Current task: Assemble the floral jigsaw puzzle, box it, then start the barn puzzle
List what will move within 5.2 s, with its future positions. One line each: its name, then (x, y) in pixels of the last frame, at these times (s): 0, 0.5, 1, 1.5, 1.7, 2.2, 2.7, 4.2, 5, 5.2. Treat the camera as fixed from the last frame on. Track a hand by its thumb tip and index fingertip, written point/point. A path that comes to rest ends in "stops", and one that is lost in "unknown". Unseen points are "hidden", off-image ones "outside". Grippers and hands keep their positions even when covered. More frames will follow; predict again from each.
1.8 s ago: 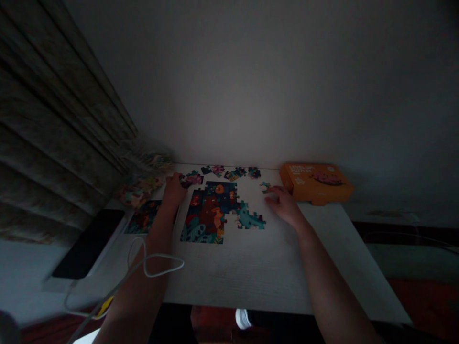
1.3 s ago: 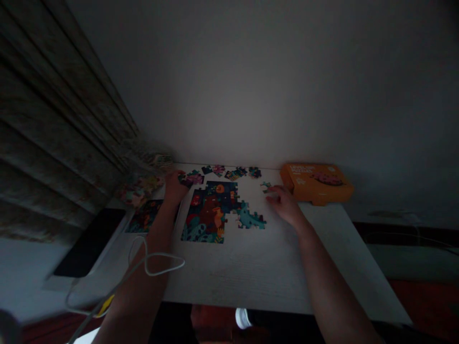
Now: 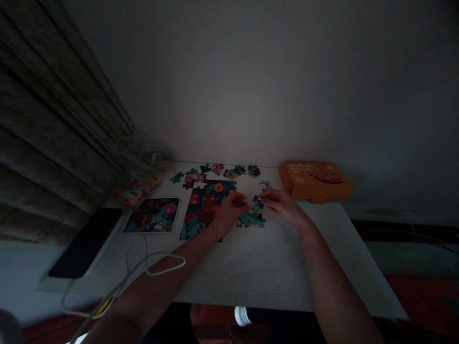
dark blue and green puzzle piece: (257, 203) (270, 221) stops
dark purple and pink puzzle piece: (189, 182) (189, 182) (189, 182) (189, 182) (189, 182) (189, 182) (188, 180) (267, 205) (267, 206) (267, 209)
left hand: (251, 206)/(244, 201) (255, 232)/(261, 229) (260, 236)/(267, 226) (258, 231)/(265, 224) (234, 195)/(239, 192) (189, 180)/(179, 175) (193, 185)/(188, 179) (265, 246)/(271, 227) (266, 248)/(272, 231) (245, 209)/(248, 204)
right hand: (261, 200)/(260, 199) (269, 215)/(271, 214) (269, 217)/(271, 216) (264, 212)/(272, 213) (270, 194)/(277, 200) (271, 195)/(265, 190) (268, 196)/(265, 188) (264, 204)/(263, 197) (264, 209)/(263, 200) (266, 199)/(265, 198)

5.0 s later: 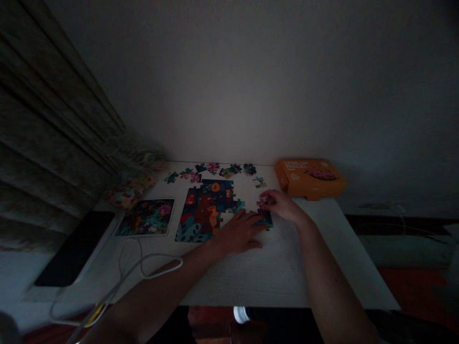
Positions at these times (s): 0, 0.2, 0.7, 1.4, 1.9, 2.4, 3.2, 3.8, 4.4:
magenta flower puzzle piece: (195, 178) (195, 178) (197, 178) (196, 178) (194, 179) (236, 193) (249, 201) (262, 190) (262, 197)
left hand: (263, 247)/(268, 230) (241, 208)/(244, 203) (192, 182)/(195, 174) (192, 181)/(198, 175) (196, 178)/(192, 170) (232, 199)/(234, 190) (243, 208)/(247, 201) (254, 235)/(259, 216) (252, 233)/(259, 218)
right hand: (261, 207)/(259, 199) (262, 197)/(261, 197) (265, 194)/(264, 195) (258, 196)/(255, 189) (262, 190)/(260, 187) (256, 196)/(254, 189) (250, 204)/(247, 195) (261, 191)/(262, 185) (262, 196)/(260, 193)

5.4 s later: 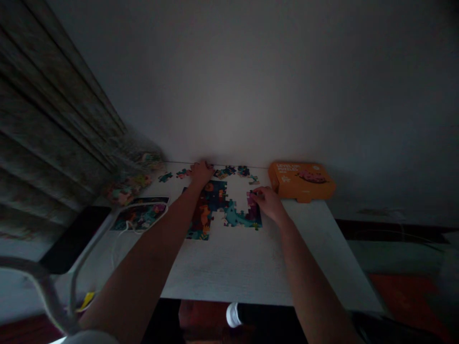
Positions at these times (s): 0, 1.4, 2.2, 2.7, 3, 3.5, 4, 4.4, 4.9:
pink petal puzzle piece: (208, 167) (245, 188) (245, 197) (246, 197) (246, 197) (241, 197) stops
left hand: (212, 169)/(206, 165) (228, 192)/(234, 186) (241, 202)/(246, 194) (241, 203)/(248, 198) (239, 202)/(247, 197) (227, 194)/(228, 185) (222, 194)/(223, 185) (211, 187)/(214, 182) (215, 188)/(215, 182)
right hand: (251, 194)/(252, 194) (245, 187)/(247, 184) (252, 192)/(249, 191) (252, 194)/(251, 192) (252, 194)/(251, 192) (244, 198)/(247, 190) (244, 195)/(249, 190) (243, 197)/(250, 191) (250, 189)/(252, 185)

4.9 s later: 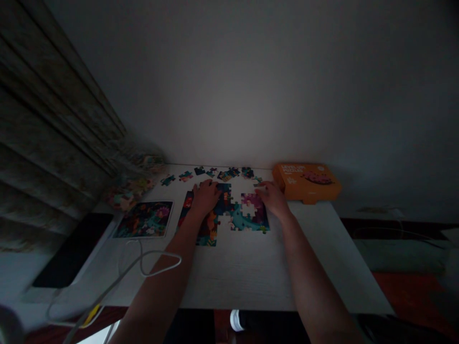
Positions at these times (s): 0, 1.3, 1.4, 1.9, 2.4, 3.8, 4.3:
teal leaf puzzle piece: (168, 181) hidden hidden (185, 180) (240, 204) (223, 223) (222, 222)
left hand: (220, 191)/(219, 184) (175, 185)/(173, 178) (175, 185)/(172, 177) (185, 177)/(178, 166) (243, 199)/(238, 183) (220, 201)/(212, 202) (220, 200)/(211, 201)
right hand: (256, 191)/(257, 186) (256, 191)/(256, 186) (256, 191)/(256, 186) (258, 189)/(257, 184) (245, 199)/(240, 192) (227, 220)/(228, 218) (225, 220)/(225, 217)

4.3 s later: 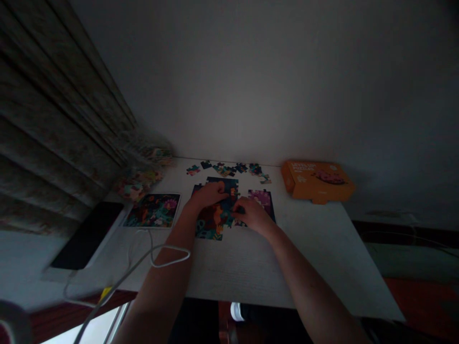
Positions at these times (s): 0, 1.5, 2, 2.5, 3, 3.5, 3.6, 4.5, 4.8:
yellow and green puzzle piece: (224, 172) (224, 172) (224, 172) (228, 170) (248, 184) (260, 201) (265, 207) (276, 231) (275, 231)
left hand: (226, 195)/(218, 195) (225, 182)/(227, 172) (226, 182)/(227, 175) (227, 173)/(223, 166) (239, 183)/(238, 177) (242, 203)/(241, 192) (239, 210)/(240, 194) (238, 210)/(235, 190) unknown
right hand: (231, 215)/(231, 212) (226, 216)/(229, 197) (234, 202)/(233, 194) (256, 188)/(254, 188) (254, 187)/(254, 182) (257, 196)/(256, 193) (262, 205)/(262, 202) (266, 227)/(275, 217) (267, 227)/(276, 222)

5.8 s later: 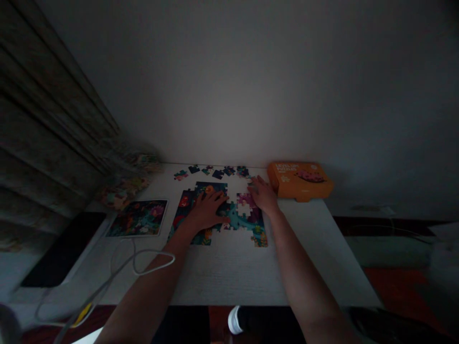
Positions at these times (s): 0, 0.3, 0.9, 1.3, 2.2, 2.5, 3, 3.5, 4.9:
pale green puzzle piece: (252, 181) (251, 181) (252, 181) (253, 181) (240, 221) (240, 225) (247, 233) (249, 236) (245, 235)
left hand: (229, 219)/(229, 198) (229, 219)/(228, 198) (229, 217)/(228, 199) (226, 195)/(229, 189) (231, 215)/(230, 198) (244, 229)/(244, 217) (244, 235)/(245, 231) (249, 239)/(249, 234) (215, 196)/(211, 189)
right hand: (250, 188)/(250, 180) (251, 186)/(250, 183) (251, 185)/(256, 176) (254, 186)/(253, 174) (242, 223)/(242, 217) (245, 227)/(244, 225) (246, 204)/(249, 199) (246, 204)/(249, 200) (244, 191)/(248, 194)

